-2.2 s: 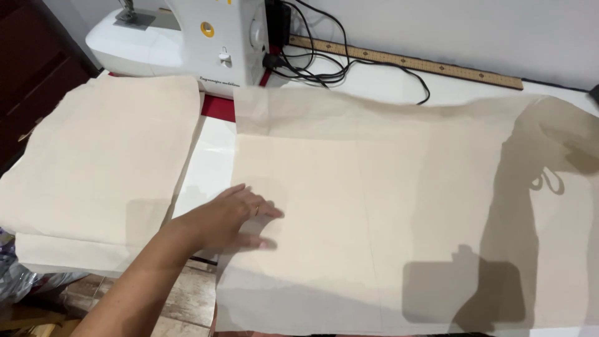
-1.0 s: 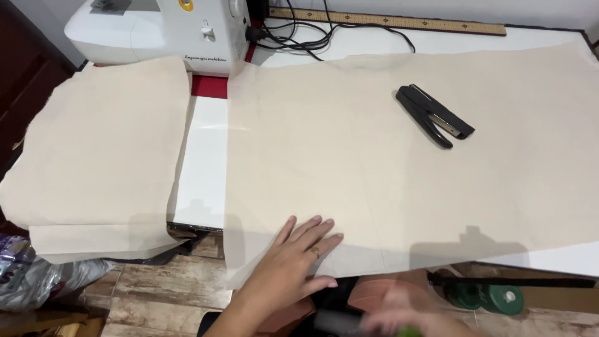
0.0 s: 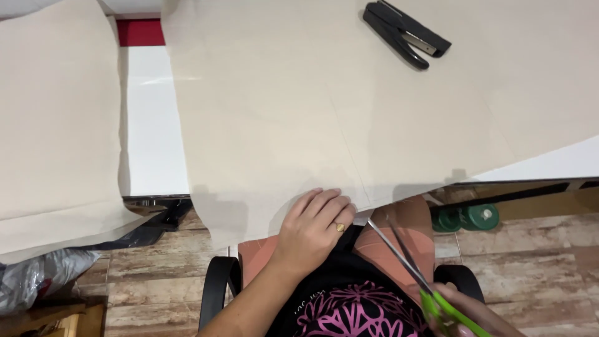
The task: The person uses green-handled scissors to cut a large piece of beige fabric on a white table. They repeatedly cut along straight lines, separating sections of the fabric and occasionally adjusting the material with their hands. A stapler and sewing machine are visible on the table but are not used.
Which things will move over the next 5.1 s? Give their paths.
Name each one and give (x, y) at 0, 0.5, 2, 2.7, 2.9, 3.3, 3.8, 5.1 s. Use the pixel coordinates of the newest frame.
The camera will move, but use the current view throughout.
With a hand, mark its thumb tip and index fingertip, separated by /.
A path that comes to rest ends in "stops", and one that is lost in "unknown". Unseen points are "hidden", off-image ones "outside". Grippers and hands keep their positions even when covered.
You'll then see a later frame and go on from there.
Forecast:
green-handled scissors: (426, 290) (384, 245) (380, 236) (373, 217) (373, 216) (371, 188) (371, 185) (356, 144)
large beige fabric: (374, 103) (367, 110) (361, 117) (367, 113) (368, 112) (372, 108) (373, 103) (373, 95)
left hand: (343, 205)/(349, 209) (349, 206)/(352, 209) (354, 218)/(365, 209) (353, 221)/(367, 208) (354, 220)/(367, 206) (355, 221)/(368, 208) (354, 218)/(370, 204) (355, 216)/(369, 205)
right hand: (457, 332)/(432, 283) (391, 272)/(378, 242) (381, 263)/(369, 233) (373, 245)/(366, 217) (372, 244)/(364, 217) (370, 213)/(359, 195) (368, 208)/(354, 189) (352, 159)/(346, 168)

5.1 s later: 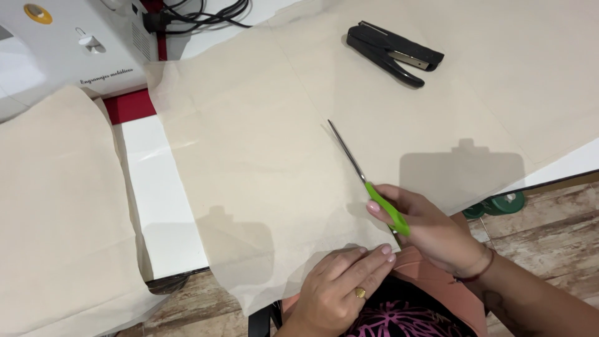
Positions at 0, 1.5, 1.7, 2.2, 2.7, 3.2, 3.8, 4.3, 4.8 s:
green-handled scissors: (367, 184) (342, 147) (344, 148) (344, 148) (334, 133) (334, 133) (326, 115) (316, 100) (314, 97)
large beige fabric: (374, 131) (384, 122) (383, 122) (384, 117) stops
left hand: (383, 268)/(395, 256) (381, 271)/(394, 263) (383, 274)/(395, 263) (302, 116)/(275, 91) (303, 122)/(274, 93) stops
right hand: (366, 204)/(361, 210) (340, 160)/(340, 176) (340, 162)/(339, 178) (346, 161)/(339, 168) (335, 145)/(329, 152) (334, 148)/(329, 149) (322, 126)/(321, 137) (312, 106)/(314, 123) (311, 104)/(313, 122)

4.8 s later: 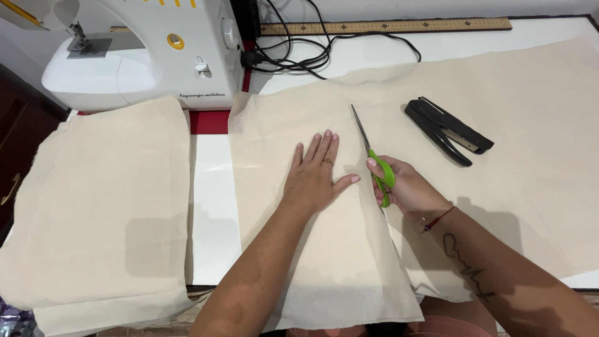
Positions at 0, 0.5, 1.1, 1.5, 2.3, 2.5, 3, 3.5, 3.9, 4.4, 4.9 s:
green-handled scissors: (371, 153) (364, 141) (362, 135) (359, 124) (352, 108) (352, 108) (351, 102) (348, 98) (401, 73) (432, 115) (496, 127)
black stapler: (447, 129) (447, 129) (447, 129) (447, 129) (447, 129) (447, 129) (447, 129) (447, 129) (447, 129) (425, 122) (491, 137)
large beige fabric: (424, 181) (424, 181) (424, 181) (424, 181) (424, 181) (424, 181) (424, 181) (424, 181) (424, 181) (497, 170) (533, 182)
right hand: (367, 159)/(363, 173) (361, 141)/(360, 159) (357, 138)/(356, 154) (353, 124)/(355, 142) (347, 106)/(350, 124) (347, 110)/(350, 126) (343, 103)/(346, 120) (343, 100)/(345, 116) (389, 86)/(393, 77) (426, 142)/(443, 114) (488, 157)/(505, 122)

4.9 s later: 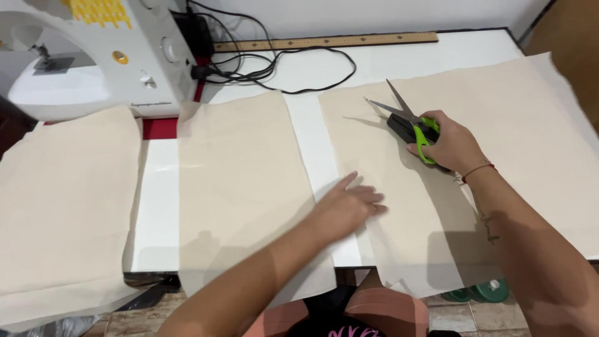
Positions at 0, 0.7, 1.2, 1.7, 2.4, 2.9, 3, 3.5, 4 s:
green-handled scissors: (416, 123) (439, 126) (460, 203) outside (406, 317) (409, 324) (408, 325) (404, 306) (399, 291)
black stapler: (408, 131) (429, 133) (435, 143) stops
large beige fabric: (463, 173) (380, 180) (365, 174) (365, 186) stops
left hand: (365, 218)/(378, 218) (234, 202)/(262, 196) (309, 262)/(329, 233) (358, 264)/(362, 277) (358, 268)/(358, 284) (362, 271)/(363, 280) (362, 275)/(366, 282) (363, 290)/(380, 277) (367, 295)/(382, 278)
right hand: (410, 150)/(424, 119) (431, 151)/(448, 121) (465, 225)/(449, 209) outside outside/(394, 317) outside/(402, 322) outside/(403, 322) (404, 335)/(394, 312) (400, 322)/(395, 293)

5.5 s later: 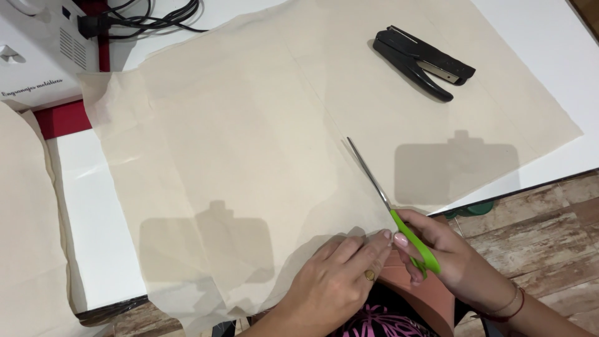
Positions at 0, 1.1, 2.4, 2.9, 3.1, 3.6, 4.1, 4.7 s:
green-handled scissors: (392, 212) (378, 184) (351, 137) (343, 127) (344, 129) (349, 130) (337, 108) (335, 108)
large beige fabric: (342, 139) (346, 141) (354, 135) (359, 135) (359, 135) (363, 130) stops
left hand: (372, 259)/(391, 237) (368, 258)/(389, 239) (369, 266)/(390, 245) (368, 269)/(389, 242) (371, 269)/(391, 242) (299, 98)/(271, 66) (289, 101)/(262, 71) (289, 102)/(260, 71)
right hand: (393, 242)/(374, 219) (378, 208)/(368, 200) (350, 152)/(351, 162) (340, 140)/(345, 156) (342, 145)/(341, 156) (350, 144)/(342, 147) (339, 121)/(335, 134) (335, 121)/(330, 130)

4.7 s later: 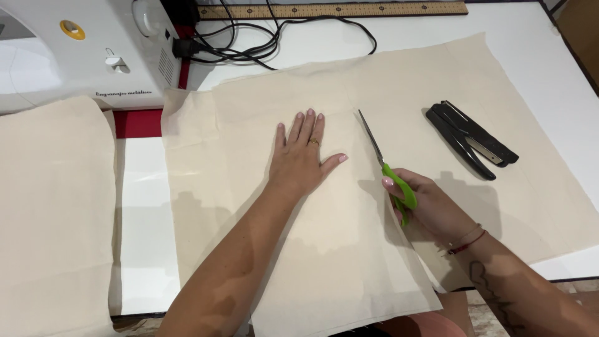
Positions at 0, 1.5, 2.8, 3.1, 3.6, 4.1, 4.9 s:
green-handled scissors: (386, 168) (369, 129) (362, 117) (356, 104) (354, 98) (351, 95) (354, 79)
right hand: (384, 180)/(375, 185) (369, 136)/(366, 153) (359, 124)/(357, 138) (352, 105)/(352, 126) (348, 99)/(350, 120) (346, 99)/(345, 116) (345, 79)/(347, 95)

